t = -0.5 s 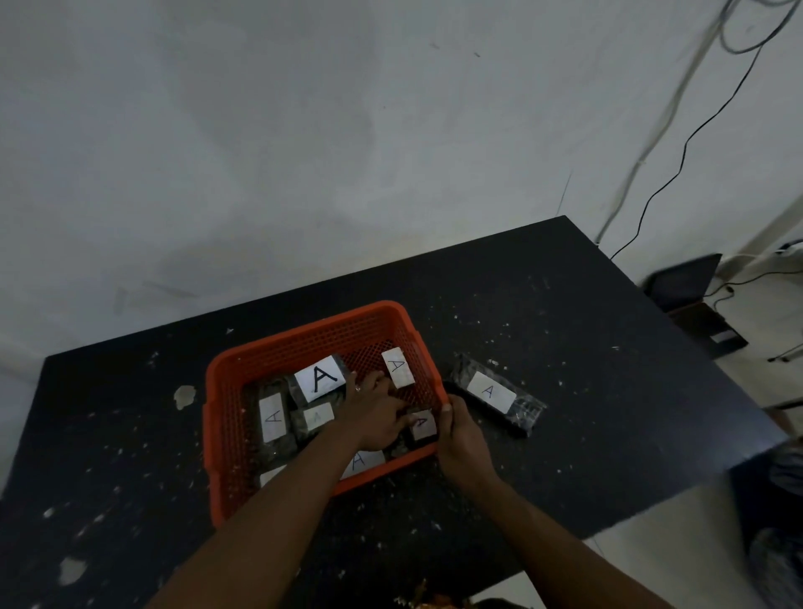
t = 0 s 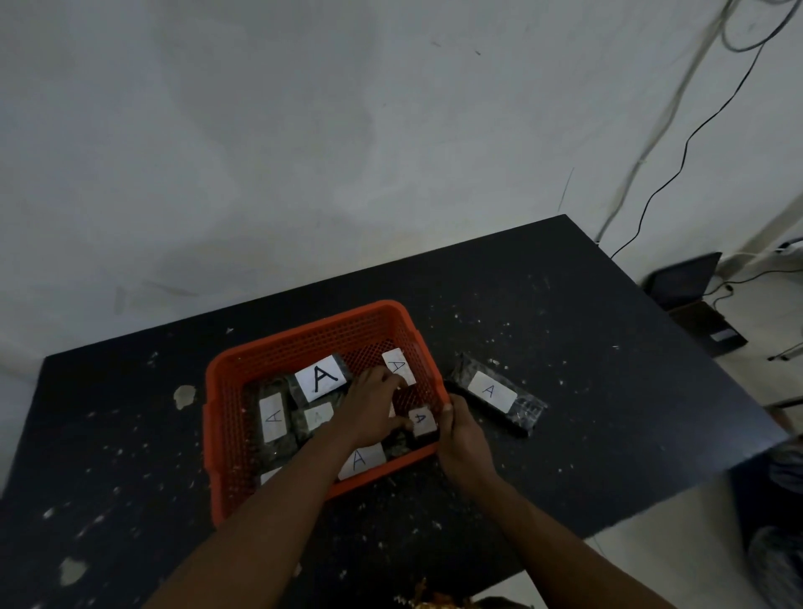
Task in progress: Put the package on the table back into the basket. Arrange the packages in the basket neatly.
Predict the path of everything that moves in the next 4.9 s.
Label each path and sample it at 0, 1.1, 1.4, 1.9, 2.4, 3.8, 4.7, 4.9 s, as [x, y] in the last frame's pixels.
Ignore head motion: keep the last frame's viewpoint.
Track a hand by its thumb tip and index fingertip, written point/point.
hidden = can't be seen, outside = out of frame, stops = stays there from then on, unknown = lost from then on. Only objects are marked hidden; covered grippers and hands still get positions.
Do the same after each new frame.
long plastic-wrapped package with blue A label: [498, 394] [498, 394] [498, 394] [498, 394] [495, 394] [325, 344] stops
left hand: [411, 421]/[403, 379] [400, 430]/[391, 346] [396, 434]/[389, 352] [403, 410]/[395, 374] [422, 451]/[415, 452] [228, 412]/[219, 403] [222, 407]/[222, 406] [222, 407]/[222, 406]
right hand: [442, 402]/[429, 405] [442, 402]/[430, 409] [441, 403]/[430, 406] [461, 396]/[457, 395] [498, 423]/[501, 380] [357, 354]/[331, 330] [359, 354]/[327, 332] [360, 360]/[330, 336]

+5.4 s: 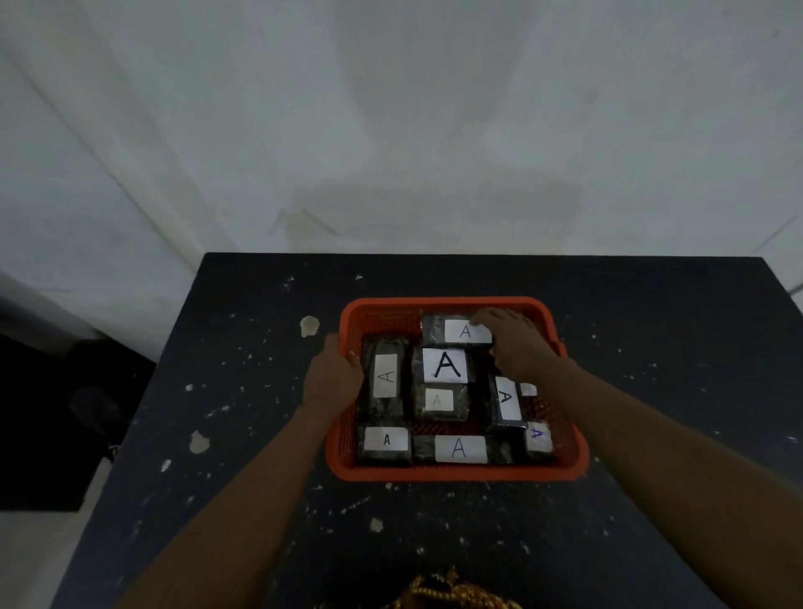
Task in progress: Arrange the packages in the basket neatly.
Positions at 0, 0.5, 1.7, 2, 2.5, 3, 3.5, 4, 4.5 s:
long plastic-wrapped package with blue A label: [465, 331] [461, 332] [456, 338] stops
small olive package with faint A label: [440, 401] [440, 401] [444, 408] [452, 413] stops
left hand: [349, 352]/[349, 350] [351, 352]/[349, 350] [348, 352]/[348, 349] [349, 351]/[350, 351] [350, 352]/[349, 350] [349, 352]/[347, 350] [349, 354]/[349, 351] [349, 352]/[348, 350] [419, 432]/[420, 427]
right hand: [496, 353]/[470, 319] [490, 348]/[466, 321] [452, 420]/[430, 391] [452, 430]/[437, 402] [452, 385]/[440, 350] [466, 335]/[460, 342] [476, 348]/[475, 340] [435, 390]/[433, 381] [451, 467]/[453, 466]

